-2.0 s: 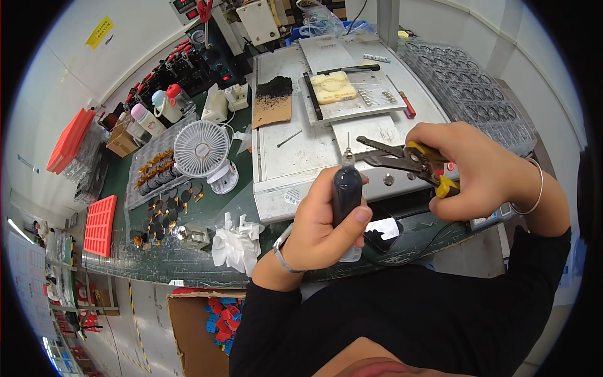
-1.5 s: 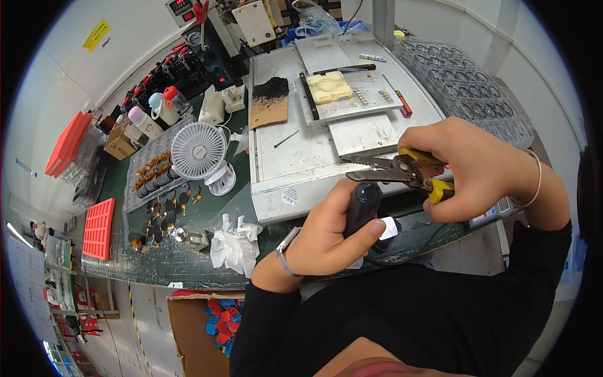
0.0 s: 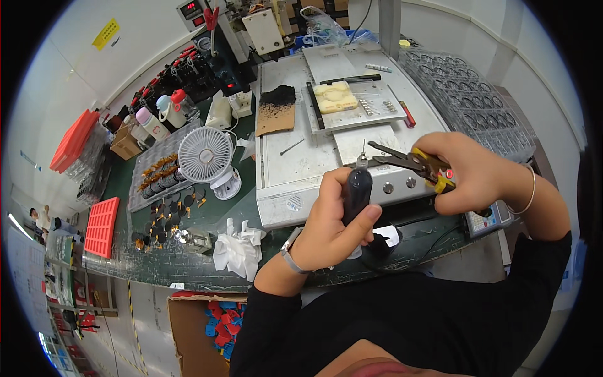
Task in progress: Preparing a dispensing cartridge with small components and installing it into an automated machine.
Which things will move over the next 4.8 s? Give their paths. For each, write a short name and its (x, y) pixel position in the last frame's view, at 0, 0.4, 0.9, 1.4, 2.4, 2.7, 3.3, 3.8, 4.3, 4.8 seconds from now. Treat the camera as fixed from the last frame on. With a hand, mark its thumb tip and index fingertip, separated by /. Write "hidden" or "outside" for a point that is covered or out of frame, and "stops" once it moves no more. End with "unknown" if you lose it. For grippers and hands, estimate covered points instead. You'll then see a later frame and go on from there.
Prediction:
syringe cartridge of black glue: (356, 198) (358, 205) (367, 205) (364, 190) (328, 181) (315, 183) (339, 190) (358, 205) (357, 205) (362, 197)
yellow-handled wire stripper pliers: (426, 168) (409, 171) (419, 198) (440, 186) (436, 229) (434, 228) (427, 177) (412, 176) (412, 177) (412, 187)
left hand: (371, 211)/(360, 179) (372, 219)/(368, 186) (386, 213)/(372, 201) (377, 198)/(373, 178) (355, 194)/(334, 165) (341, 184)/(324, 167) (342, 199)/(346, 174) (361, 220)/(365, 193) (362, 216)/(364, 192) (374, 200)/(362, 184)
right hand: (445, 201)/(427, 167) (430, 207)/(430, 179) (426, 223)/(428, 204) (440, 212)/(430, 198) (435, 255)/(429, 234) (431, 255)/(426, 234) (436, 213)/(427, 176) (431, 217)/(426, 183) (430, 212)/(428, 181) (425, 212)/(430, 191)

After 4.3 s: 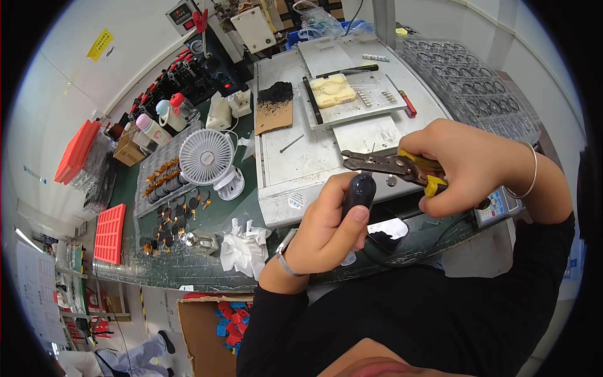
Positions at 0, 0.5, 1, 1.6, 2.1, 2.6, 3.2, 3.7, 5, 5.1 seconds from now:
syringe cartridge of black glue: (357, 200) (363, 191) (296, 165) (202, 189) (223, 203) (239, 163) (282, 34) (276, 20) (325, 12) (324, 9)
yellow-handled wire stripper pliers: (413, 169) (415, 179) (404, 178) (421, 136) (318, 28) (324, 27) outside outside (371, 1) outside
syringe adapter cap with yellow air hose: hidden hidden (269, 39) (269, 39) (268, 33) (280, 36) outside outside outside outside
left hand: (363, 211)/(364, 186) (375, 194)/(364, 177) (268, 155)/(260, 118) (197, 194)/(201, 152) (250, 192)/(253, 181) (265, 163)/(262, 149) (282, 16)/(294, 23) outside/(294, 11) (332, 18)/(327, 12) (334, 14)/(329, 11)
right hand: (433, 205)/(431, 173) (428, 204)/(434, 182) (415, 207)/(409, 159) (433, 165)/(429, 128) (327, 36)/(336, 25) (337, 34)/(337, 27) (354, 10)/(342, 5) (356, 10)/(345, 3) (385, 17)/outside (382, 15)/outside

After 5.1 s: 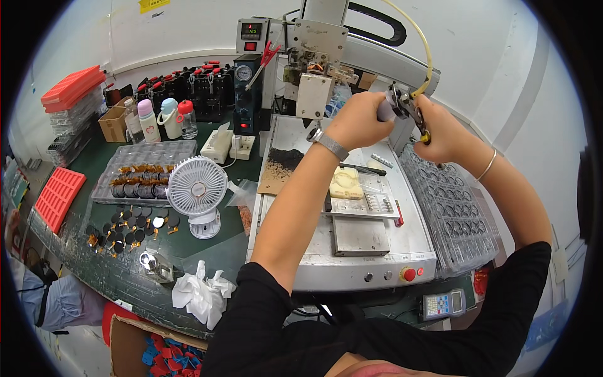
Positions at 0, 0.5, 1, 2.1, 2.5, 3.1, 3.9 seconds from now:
syringe cartridge of black glue: (382, 114) (380, 114) (370, 115) (373, 117) (380, 123) (369, 108) (378, 121)
yellow-handled wire stripper pliers: (418, 122) (414, 131) (404, 134) (403, 126) (407, 133) (402, 128) (407, 130)
syringe adapter cap with yellow air hose: (398, 102) (392, 105) (382, 110) (384, 113) (389, 121) (376, 102) (400, 113)
left hand: (388, 123)/(384, 117) (382, 124)/(379, 119) (369, 125)/(367, 122) (370, 124)/(370, 120) (374, 129)/(374, 126) (365, 105)/(362, 107) (383, 129)/(380, 128)
right hand: (422, 140)/(418, 113) (416, 148)/(420, 127) (406, 151)/(413, 131) (407, 140)/(400, 114) (410, 149)/(405, 123) (402, 146)/(407, 127) (411, 146)/(404, 120)

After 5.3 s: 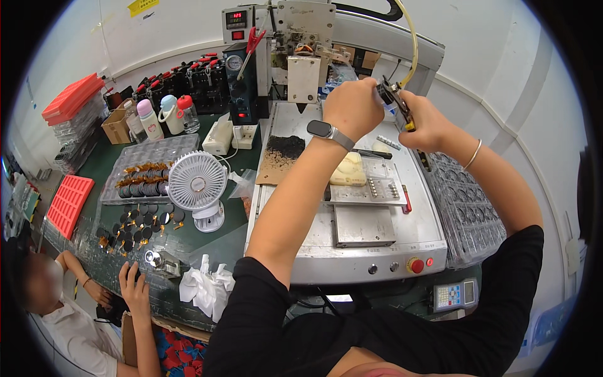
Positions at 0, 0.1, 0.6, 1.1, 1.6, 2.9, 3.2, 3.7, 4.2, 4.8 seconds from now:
syringe cartridge of black glue: (377, 97) (376, 96) (363, 94) (368, 91) (395, 119) (373, 125) (393, 131) (399, 124) (391, 115) (374, 117)
yellow-handled wire stripper pliers: (406, 117) (406, 116) (396, 115) (406, 105) (427, 122) (417, 117) (434, 124) (434, 124) (423, 124) (435, 118)
syringe adapter cap with yellow air hose: (388, 91) (387, 90) (373, 85) (378, 81) (406, 110) (389, 106) (412, 112) (412, 114) (402, 109) (381, 86)
left hand: (371, 98)/(371, 96) (370, 96)/(369, 95) (359, 95)/(358, 91) (373, 95)/(366, 90) (413, 140)/(403, 142) (401, 144)/(386, 132) (421, 146)/(406, 142) (416, 134)/(404, 142) (399, 121)/(393, 127) (402, 109)/(391, 117)
right hand: (404, 135)/(410, 116) (403, 134)/(409, 115) (391, 131)/(396, 118) (405, 125)/(405, 112) (436, 143)/(427, 116) (424, 139)/(410, 110) (442, 147)/(425, 121) (441, 145)/(429, 120) (429, 143)/(424, 122) (435, 138)/(429, 109)

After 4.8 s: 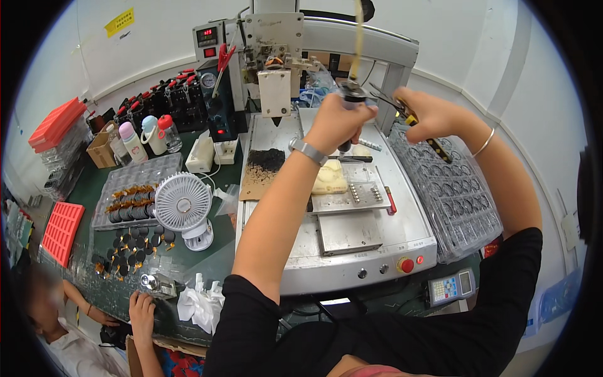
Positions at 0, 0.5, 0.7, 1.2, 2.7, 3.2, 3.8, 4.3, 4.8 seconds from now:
syringe cartridge of black glue: (347, 123) (343, 124) (342, 119) (347, 124) (369, 116) (373, 92) (360, 84) (352, 116) (363, 124)
yellow-handled wire stripper pliers: (409, 117) (394, 83) (384, 78) (400, 81) (418, 87) (441, 84) (438, 91) (418, 93) (415, 112)
syringe adapter cap with yellow air hose: (351, 91) (330, 86) (330, 87) (335, 90) (386, 67) (382, 64) (367, 57) (370, 77) (377, 97)
left hand: (374, 111)/(364, 121) (358, 100)/(361, 121) (362, 102)/(363, 113) (365, 99)/(365, 106) (369, 83)/(397, 108) (389, 100)/(369, 91) (376, 83)/(373, 88) (387, 114)/(367, 115) (393, 135)/(372, 129)
right hand: (411, 137)/(403, 108) (391, 94)/(367, 77) (381, 88)/(371, 84) (387, 107)/(371, 86) (435, 116)/(399, 97) (461, 116)/(428, 93) (454, 119)/(429, 97) (428, 116)/(401, 93) (427, 133)/(413, 114)

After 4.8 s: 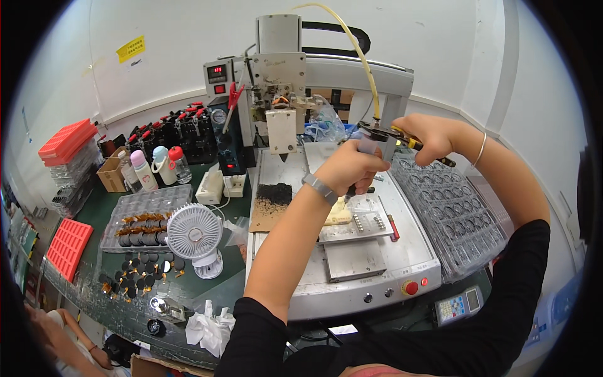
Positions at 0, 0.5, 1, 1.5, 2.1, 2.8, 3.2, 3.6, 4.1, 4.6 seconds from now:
syringe cartridge of black glue: (363, 158) (365, 166) (374, 160) (381, 157) (376, 148) (372, 152) (369, 151) (368, 151) (368, 146) (358, 144)
yellow-handled wire stripper pliers: (411, 142) (405, 136) (419, 136) (420, 138) (413, 137) (406, 145) (405, 147) (401, 155) (404, 151) (432, 172)
syringe adapter cap with yellow air hose: (375, 131) (378, 133) (388, 128) (393, 132) (385, 129) (380, 134) (375, 133) (371, 135) (372, 132) (361, 126)
left hand: (391, 167)/(371, 162) (390, 182)/(369, 170) (404, 172)/(387, 165) (400, 173)/(392, 172) (386, 162)/(386, 161) (376, 161)/(380, 161) (374, 159)/(376, 157) (370, 157)/(373, 152) (371, 153)/(364, 149) (371, 149)/(361, 146)
right hand: (423, 161)/(410, 144) (418, 154)/(399, 132) (430, 156)/(415, 138) (432, 159)/(418, 141) (425, 154)/(409, 138) (413, 162)/(405, 146) (411, 164)/(403, 150) (403, 170)/(405, 160) (405, 170)/(409, 161) (428, 192)/(432, 178)

